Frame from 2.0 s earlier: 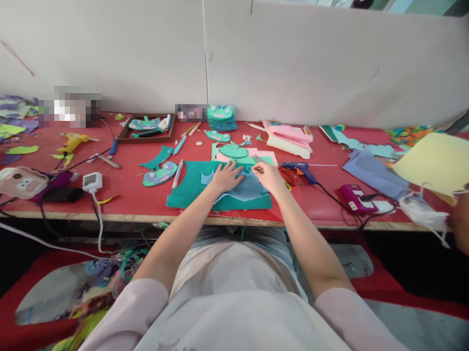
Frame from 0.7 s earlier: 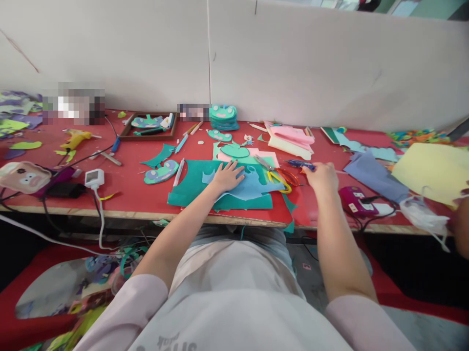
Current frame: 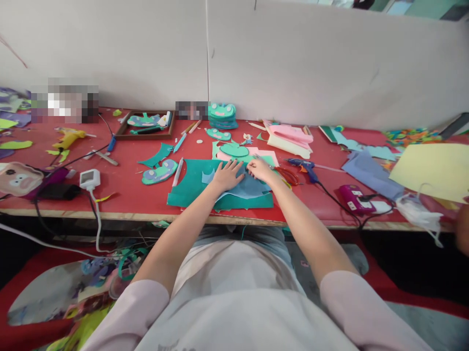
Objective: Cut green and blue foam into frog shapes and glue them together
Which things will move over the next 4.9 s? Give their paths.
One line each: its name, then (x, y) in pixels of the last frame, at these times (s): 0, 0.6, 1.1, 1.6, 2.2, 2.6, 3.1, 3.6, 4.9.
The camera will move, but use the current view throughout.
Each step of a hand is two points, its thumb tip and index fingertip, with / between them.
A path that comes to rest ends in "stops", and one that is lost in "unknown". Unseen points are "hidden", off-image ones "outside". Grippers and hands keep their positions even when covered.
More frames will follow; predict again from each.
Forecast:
left hand: (245, 175)/(243, 162) (225, 163)/(231, 163) (237, 168)/(236, 166) (236, 170)/(236, 166) (238, 171)/(235, 169) (238, 170)/(240, 165) (237, 172)/(239, 169) (237, 172)/(238, 168) (242, 173)/(241, 164)
right hand: (248, 167)/(247, 171) (245, 171)/(245, 165) (244, 171)/(247, 159) (244, 171)/(245, 168) (245, 169)/(245, 167) (245, 169)/(245, 166) (245, 169)/(244, 165) (245, 169)/(244, 166) (245, 170)/(242, 168)

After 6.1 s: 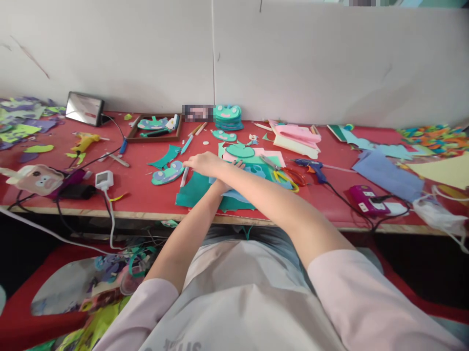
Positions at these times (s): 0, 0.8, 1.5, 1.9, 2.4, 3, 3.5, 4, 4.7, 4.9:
white and pink pen: (185, 174) (233, 150) (253, 159) (254, 161) (263, 160) stops
right hand: (195, 165)/(184, 166) (229, 148)/(227, 147) (262, 153)/(257, 157) (262, 153)/(255, 158) (256, 156)/(256, 160) (259, 154)/(255, 161) (253, 156)/(258, 163) (259, 152)/(258, 163) stops

